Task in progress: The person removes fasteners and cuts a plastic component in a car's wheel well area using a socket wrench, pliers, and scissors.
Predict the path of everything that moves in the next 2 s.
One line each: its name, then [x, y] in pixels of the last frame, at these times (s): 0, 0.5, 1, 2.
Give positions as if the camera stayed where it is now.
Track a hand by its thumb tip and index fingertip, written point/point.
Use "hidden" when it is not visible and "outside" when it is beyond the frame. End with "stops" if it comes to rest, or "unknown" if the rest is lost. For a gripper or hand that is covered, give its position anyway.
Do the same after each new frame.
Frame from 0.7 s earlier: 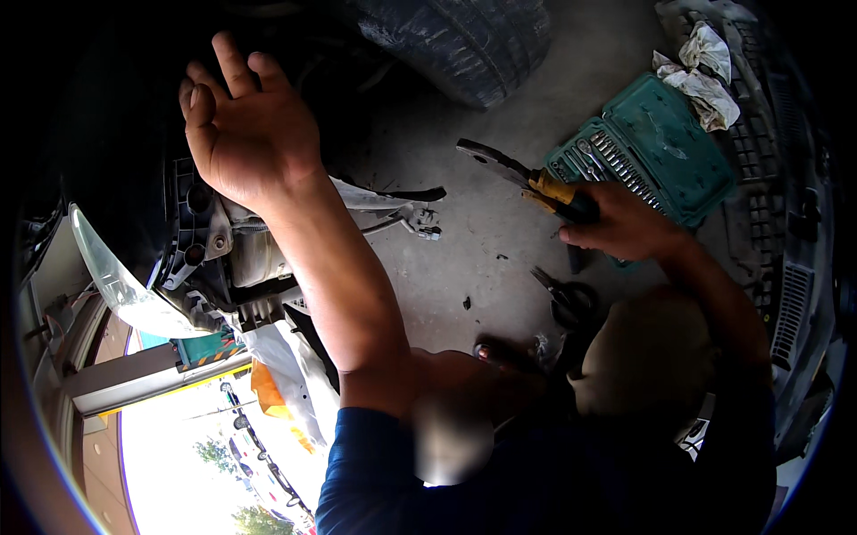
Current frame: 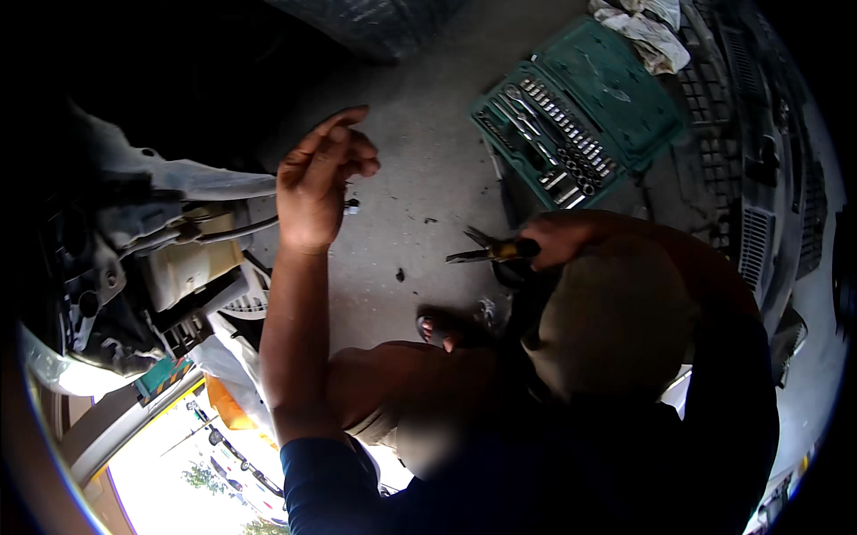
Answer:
pliers with yellow and black handles: [498, 250] [500, 291] stops
left hand: [335, 130]/[361, 113] [382, 190]/[383, 171] [420, 190]/[423, 181] [467, 190]/[471, 176]
right hand: [537, 271]/[528, 253] [526, 281]/[509, 265] [525, 278]/[517, 263] [475, 106]/[478, 101]

